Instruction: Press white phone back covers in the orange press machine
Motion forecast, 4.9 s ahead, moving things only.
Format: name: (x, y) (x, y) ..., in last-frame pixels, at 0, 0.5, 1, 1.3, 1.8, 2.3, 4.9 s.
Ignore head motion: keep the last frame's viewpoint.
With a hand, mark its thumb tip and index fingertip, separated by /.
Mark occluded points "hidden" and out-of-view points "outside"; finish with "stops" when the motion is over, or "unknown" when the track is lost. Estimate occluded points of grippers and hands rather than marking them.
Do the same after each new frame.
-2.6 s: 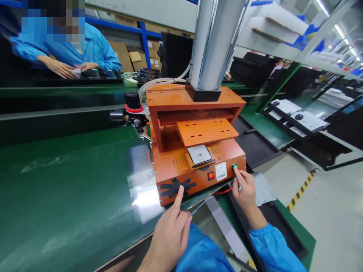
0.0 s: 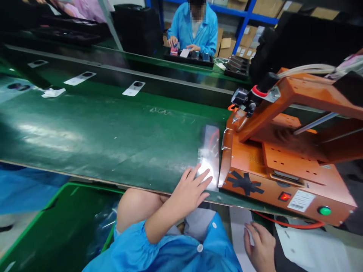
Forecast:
white phone back cover: (134, 88) (134, 88) (134, 88) (134, 88) (134, 88) (134, 88) (161, 155)
clear plastic film strip: (206, 165) (186, 163) (171, 161) (171, 161) (171, 164) (170, 158) (186, 155)
left hand: (206, 194)/(212, 181) (178, 197)/(179, 180) (169, 187)/(170, 171) (160, 182)/(160, 170) (169, 180)/(169, 169) (164, 172)/(165, 170) (153, 167)/(156, 156)
right hand: (248, 232)/(247, 226) (198, 221)/(190, 212) (189, 186)/(192, 175) (190, 186)/(191, 175) (181, 175)/(180, 175) (170, 171)/(166, 168) (194, 190)/(194, 195)

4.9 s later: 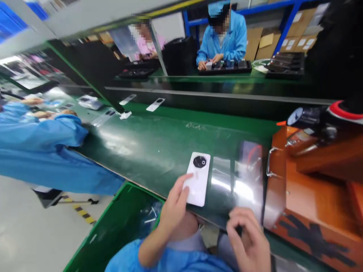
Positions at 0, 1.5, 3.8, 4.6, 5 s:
white phone back cover: (197, 178) (203, 199) outside outside outside
left hand: (188, 186)/(191, 174) (207, 230)/(201, 203) outside outside outside
right hand: (232, 229)/(233, 235) (205, 181)/(204, 185) outside outside outside

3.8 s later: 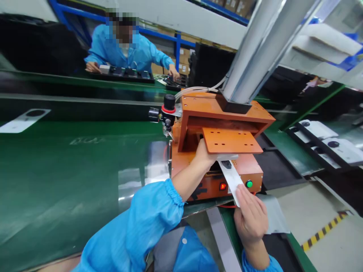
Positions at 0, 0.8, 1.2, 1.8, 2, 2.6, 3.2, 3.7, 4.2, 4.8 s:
white phone back cover: (226, 157) (212, 181) (177, 235) (188, 241) (194, 233) (207, 243) (220, 252) (248, 216) hidden hidden
white phone back cover: (233, 180) (230, 163) (208, 150) (210, 152) (209, 153) (216, 167) stops
left hand: (228, 140)/(223, 137) (211, 179)/(213, 182) (174, 242)/(176, 246) (175, 253)/(180, 254) (177, 245)/(181, 246) (183, 226)/(181, 234) (195, 268)/(202, 249) (104, 225)/(102, 215) (107, 224)/(115, 212) (128, 190)/(126, 178)
right hand: (243, 202)/(235, 191) (235, 180)/(228, 171) (218, 162)/(210, 156) (214, 167)/(211, 158) (208, 173)/(211, 158) (250, 198)/(251, 184) (219, 256)/(217, 243) (251, 216)/(253, 218) unknown

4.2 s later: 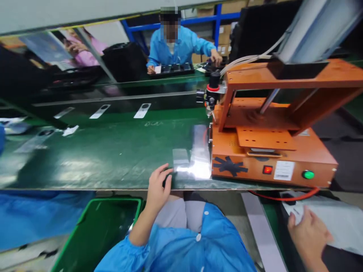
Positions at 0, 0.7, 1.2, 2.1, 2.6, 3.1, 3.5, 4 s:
white phone back cover: (142, 110) (142, 110) (142, 110) (142, 110) (144, 118) (146, 126) (142, 166) (135, 169)
small clear protective film: hidden hidden hidden hidden hidden (184, 182) (171, 149) (156, 162)
left hand: (169, 176)/(172, 170) (179, 159)/(178, 150) (176, 159)/(175, 155) (176, 138)/(177, 133) unknown

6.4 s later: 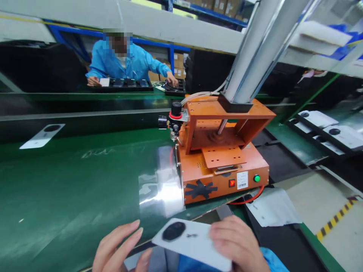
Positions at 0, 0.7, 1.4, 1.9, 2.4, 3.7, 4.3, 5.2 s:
white phone back cover: (227, 168) (227, 168) (227, 168) (226, 156) (231, 150) (226, 224) (226, 221) (217, 210)
white phone back cover: (192, 242) (241, 231) (287, 217) (259, 186) (241, 168) (216, 147) (217, 151) (225, 164)
right hand: (222, 258)/(214, 248) (262, 238)/(261, 233) (306, 230)/(313, 235) (270, 205)/(267, 203) (255, 182)/(246, 174) (231, 159)/(222, 153) (219, 169)/(219, 156) (258, 190)/(258, 179)

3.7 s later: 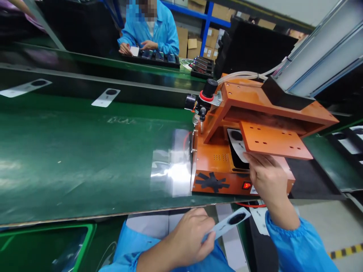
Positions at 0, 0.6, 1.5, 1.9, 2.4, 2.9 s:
white phone back cover: (228, 224) (230, 222) (223, 208) (232, 232) (269, 227) (258, 219)
white phone back cover: (239, 145) (239, 150) (245, 166) stops
left hand: (211, 235)/(208, 239) (213, 230)/(214, 233) (210, 213)/(207, 220) (220, 238)/(222, 243) (184, 223)/(192, 219) (154, 200)/(160, 196)
right hand: (253, 162)/(244, 153) (235, 168)/(238, 155) (272, 202)/(277, 191) (242, 253)/(247, 226) (274, 236)/(275, 240) (258, 218)/(260, 213)

